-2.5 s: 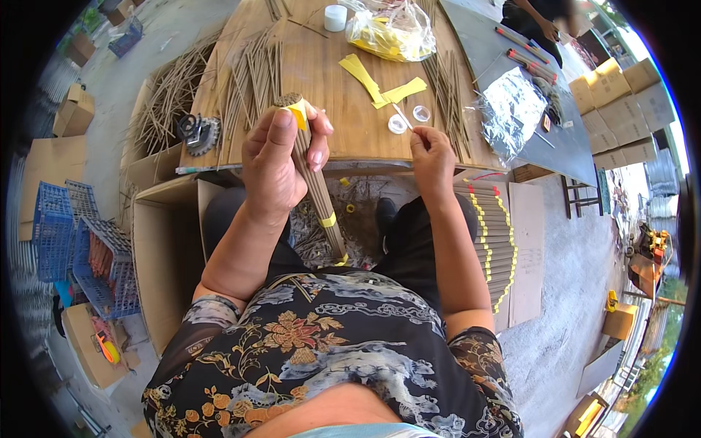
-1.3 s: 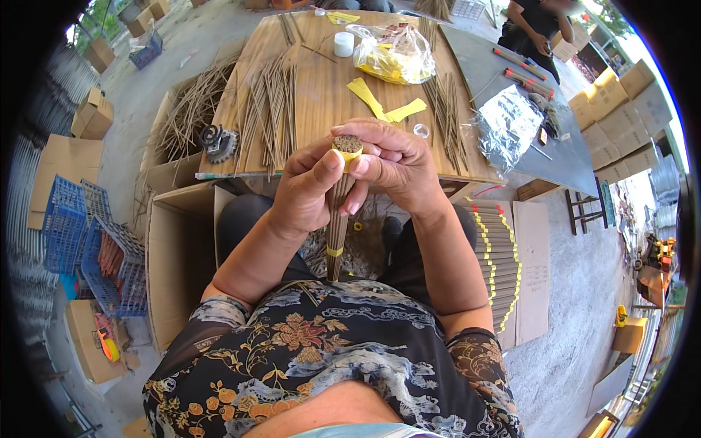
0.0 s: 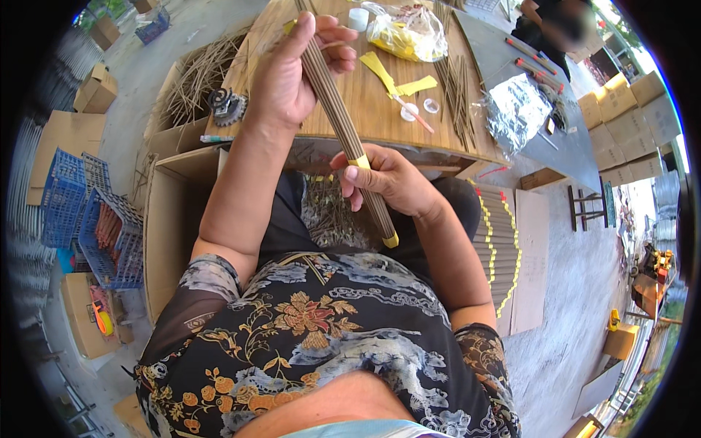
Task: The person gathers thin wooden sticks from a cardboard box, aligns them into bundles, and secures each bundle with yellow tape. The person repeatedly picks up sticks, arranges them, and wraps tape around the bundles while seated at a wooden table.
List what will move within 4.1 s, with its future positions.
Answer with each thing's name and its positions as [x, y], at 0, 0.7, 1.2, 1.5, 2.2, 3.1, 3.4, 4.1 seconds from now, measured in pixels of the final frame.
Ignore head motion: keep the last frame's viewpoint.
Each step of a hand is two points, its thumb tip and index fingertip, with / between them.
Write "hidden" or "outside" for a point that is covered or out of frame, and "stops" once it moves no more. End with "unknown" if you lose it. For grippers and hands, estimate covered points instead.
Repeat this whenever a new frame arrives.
stick bundle with yellow bands: [346, 134] [491, 118] [527, 153] [535, 174] [511, 260] [463, 313] [472, 314] hidden
left hand: [297, 18]/[331, 24] [406, 182]/[417, 193] [437, 209]/[436, 213] [435, 213]/[430, 197] [399, 190]/[402, 156] [407, 172]/[405, 155] [382, 159]/[379, 151] [226, 248]/[225, 248]
right hand: [349, 173]/[338, 169] [489, 121]/[464, 127] [519, 150]/[500, 158] [529, 165]/[512, 171] [509, 256]/[503, 257] [453, 311]/[458, 313] [464, 307]/[462, 306] [486, 172]/[485, 167]

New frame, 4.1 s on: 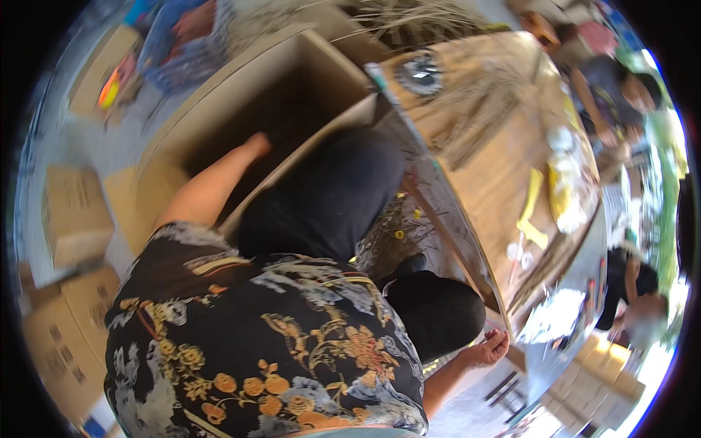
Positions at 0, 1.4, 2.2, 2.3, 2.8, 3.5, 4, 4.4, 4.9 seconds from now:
bunch of untaped sticks: hidden hidden hidden hidden hidden [230, 71] [493, 156] [515, 158] [553, 147]
left hand: [266, 151]/[264, 149] [256, 149]/[251, 145] [262, 136]/[267, 129] [259, 147]/[262, 142] [263, 152]/[265, 144] [241, 80]/[236, 77] [530, 130]/[523, 124] [561, 167]/[561, 148] [582, 181]/[586, 165]
right hand: [501, 337]/[504, 332] [505, 306]/[507, 305] [499, 308]/[499, 308] [498, 302]/[498, 302] [495, 298]/[495, 297] [493, 296]/[495, 294] [485, 198]/[459, 176] [458, 208]/[468, 206] [504, 166]/[512, 162]

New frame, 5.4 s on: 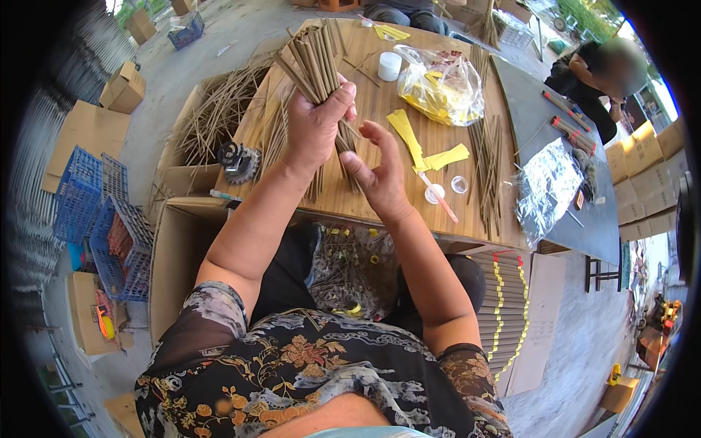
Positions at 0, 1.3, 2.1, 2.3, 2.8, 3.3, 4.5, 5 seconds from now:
bunch of untaped sticks: [331, 109] [349, 111] [308, 181] [315, 217] [310, 198] [315, 204] [298, 241] [311, 204]
left hand: [353, 89]/[348, 88] [369, 113]/[366, 112] [313, 133]/[309, 134] [303, 130]/[305, 140] [312, 139]/[312, 148] [324, 157]/[320, 164] [297, 204]/[309, 197] [247, 175]/[242, 164]
right hand: [345, 153]/[363, 132] [340, 163]/[362, 135] [316, 242]/[323, 245] [317, 261]/[323, 264] [322, 262]/[333, 262] [324, 263]/[336, 261] [297, 278]/[313, 291] [315, 257]/[331, 260]

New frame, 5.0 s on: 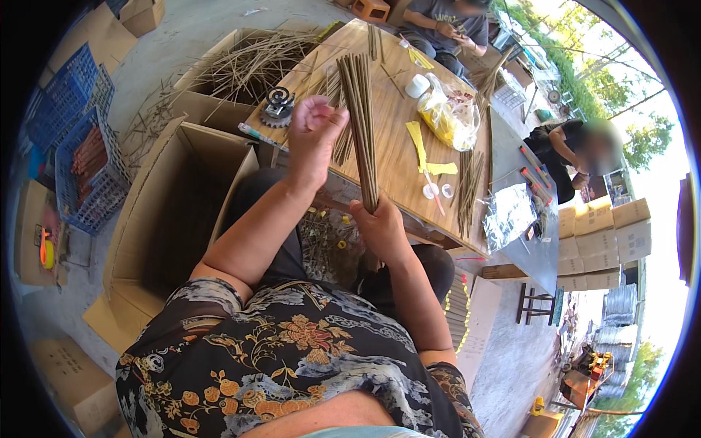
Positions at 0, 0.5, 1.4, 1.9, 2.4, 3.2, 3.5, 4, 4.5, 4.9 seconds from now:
bunch of untaped sticks: [365, 159] [361, 162] [367, 171] [375, 174] [365, 168] [373, 175] [367, 168] [366, 166] [367, 168] [361, 162]
single thin stick: hidden hidden hidden hidden [354, 151] [276, 30] [275, 31] hidden hidden hidden
single thin stick: hidden hidden hidden hidden hidden hidden hidden [357, 153] [347, 116] outside
left hand: [344, 112]/[335, 103] [346, 108]/[339, 120] [357, 112]/[361, 108] [363, 110]/[358, 106] [358, 110]/[351, 115] [238, 8]/[239, 15] [252, 11]/[251, 17] [350, 89]/[337, 103] [330, 43]/[328, 56] outside
right hand: [354, 203]/[362, 210] [361, 204]/[374, 207] [354, 212]/[357, 216] [358, 221]/[364, 226] [359, 219]/[367, 223] [361, 222]/[366, 225] [358, 217]/[364, 220] [358, 214]/[366, 218] [357, 218]/[363, 220] [355, 213]/[359, 215]

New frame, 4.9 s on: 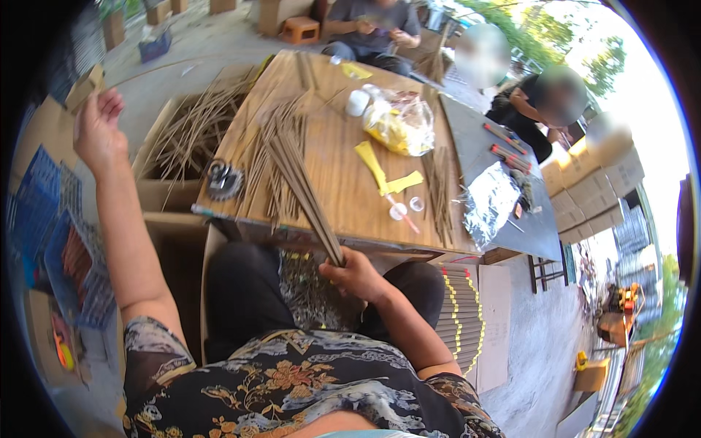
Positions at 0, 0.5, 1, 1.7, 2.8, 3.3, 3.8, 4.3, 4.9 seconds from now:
bunch of untaped sticks: [313, 214] [321, 208] [343, 231] [355, 207] [326, 213] [322, 205] [364, 132] [371, 144] [313, 167]
left hand: [99, 94]/[104, 93] [282, 152]/[297, 141] [349, 166]/[344, 178] [377, 188]/[370, 188] [337, 175]/[331, 180] [332, 169]/[327, 172] [399, 145]/[391, 132] [389, 151]/[382, 150] [329, 145]/[323, 152]
right hand: [322, 268]/[328, 266] [316, 266]/[324, 272] [337, 278]/[343, 281] [344, 269]/[352, 268] [327, 266]/[335, 266] [322, 260]/[331, 264] [338, 192]/[346, 185] [341, 184]/[344, 178] [314, 222]/[322, 231]

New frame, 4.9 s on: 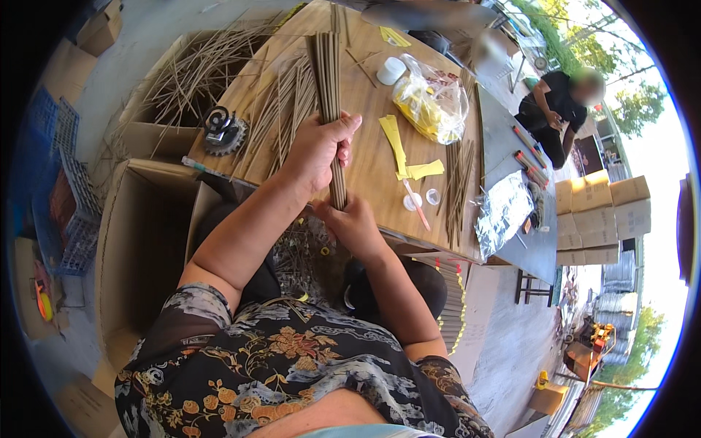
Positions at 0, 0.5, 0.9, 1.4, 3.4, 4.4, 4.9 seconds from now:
bunch of untaped sticks: [332, 137] [297, 173] [308, 142] [235, 132] [254, 129] [277, 138] [313, 147]
left hand: [358, 117]/[348, 122] [285, 83]/[284, 93] [319, 112]/[315, 122] [211, 74]/[215, 89] [247, 78]/[245, 95] [276, 91]/[280, 103] [320, 105]/[327, 120]
right hand: [320, 201]/[327, 212] [304, 227]/[314, 236] [302, 207]/[316, 216] [322, 166]/[333, 171] [313, 138]/[323, 147] [324, 133]/[334, 147] [327, 150]/[341, 159]

